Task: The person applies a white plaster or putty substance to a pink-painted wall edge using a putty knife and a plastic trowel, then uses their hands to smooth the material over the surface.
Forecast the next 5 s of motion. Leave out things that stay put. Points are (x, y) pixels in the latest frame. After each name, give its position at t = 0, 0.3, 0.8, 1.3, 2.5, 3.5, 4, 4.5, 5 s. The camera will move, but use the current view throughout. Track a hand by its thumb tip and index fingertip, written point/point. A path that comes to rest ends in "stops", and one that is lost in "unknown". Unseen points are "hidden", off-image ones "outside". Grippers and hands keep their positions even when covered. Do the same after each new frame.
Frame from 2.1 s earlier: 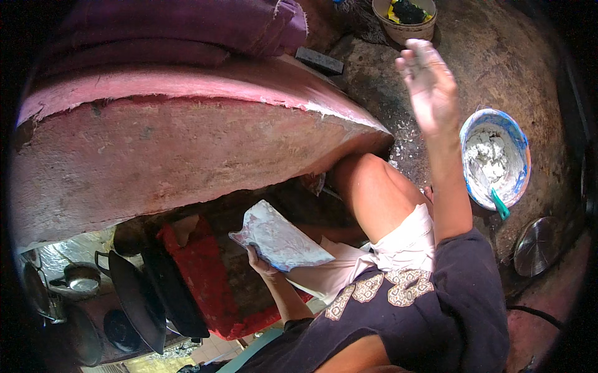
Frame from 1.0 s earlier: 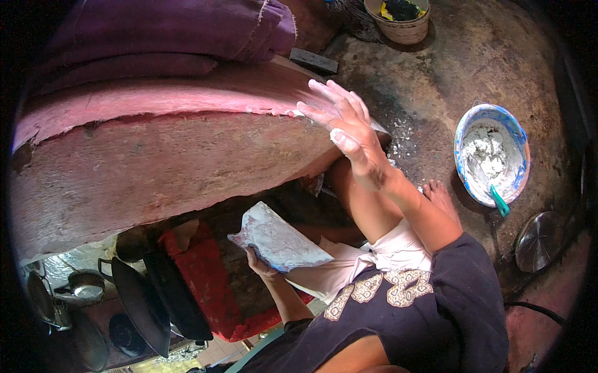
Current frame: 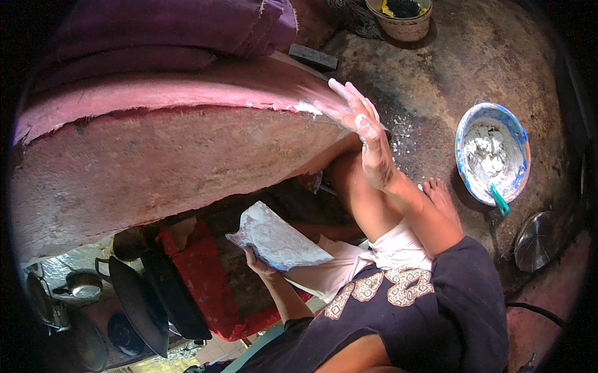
right hand: (361, 117)/(331, 91) (368, 108)/(319, 88) (327, 126)/(338, 76) (320, 121)/(339, 62) (320, 121)/(330, 65) (328, 122)/(342, 66) (333, 119)/(346, 66) (341, 122)/(340, 105) (336, 120)/(335, 112)

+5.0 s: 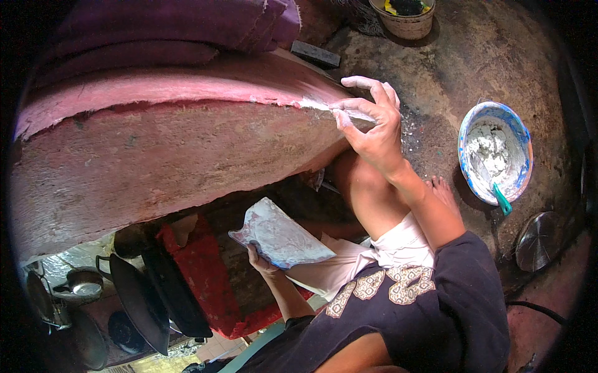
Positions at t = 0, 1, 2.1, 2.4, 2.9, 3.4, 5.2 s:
right hand: (338, 117)/(338, 109) (333, 158)/(330, 110) (335, 155)/(344, 102) (327, 171)/(338, 114) (350, 137)/(343, 100) (340, 152)/(336, 112) (352, 157)/(346, 122)

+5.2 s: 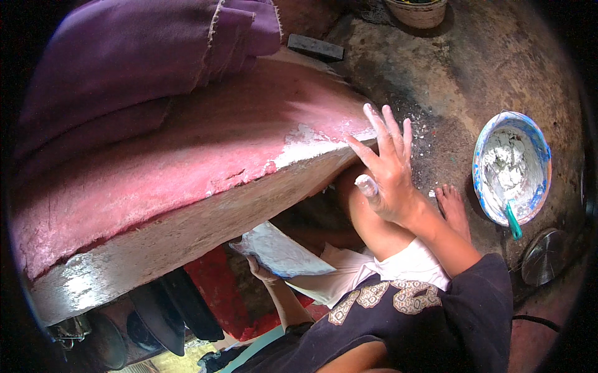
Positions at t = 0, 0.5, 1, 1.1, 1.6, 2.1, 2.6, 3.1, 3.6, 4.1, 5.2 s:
plaster-covered flat plastic trowel: hidden hidden hidden hidden hidden hidden (284, 249) (284, 247) (283, 246) (285, 242) (286, 236)
right hand: (350, 187)/(348, 137) (353, 184)/(353, 136) (355, 188)/(351, 141) (364, 175)/(363, 136) (355, 185)/(359, 136) (347, 205)/(347, 140) (315, 242)/(301, 142) (320, 204)/(311, 125) (276, 244)/(279, 140) (285, 226)/(290, 132) (480, 160)/(487, 162)

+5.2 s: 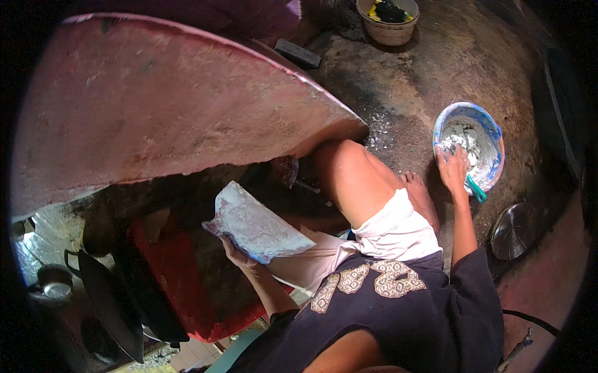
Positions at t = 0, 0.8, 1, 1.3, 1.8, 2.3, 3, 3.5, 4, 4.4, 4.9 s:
left hand: (221, 239)/(225, 220) (221, 240)/(226, 221) (222, 241)/(224, 223) (225, 239)/(226, 219) (230, 235)/(234, 219) (230, 234)/(236, 218) stops
right hand: (439, 149)/(445, 154) (439, 151)/(448, 152) (438, 145)/(443, 146) (439, 141)/(448, 146) (440, 140)/(454, 148) (450, 140)/(461, 147) (210, 91)/(163, 10) (192, 93)/(151, 22) (171, 117)/(130, 27) (191, 125)/(149, 15) (193, 126)/(156, 12)

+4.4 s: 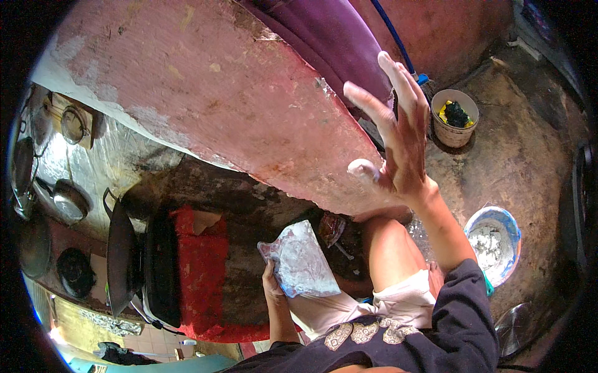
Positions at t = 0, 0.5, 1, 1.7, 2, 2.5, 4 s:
right hand: (336, 167)/(340, 85) (334, 168)/(340, 83) (305, 170)/(315, 75) (306, 175)/(319, 67) (319, 175)/(326, 71) (312, 166)/(314, 86) (350, 158)/(337, 83)

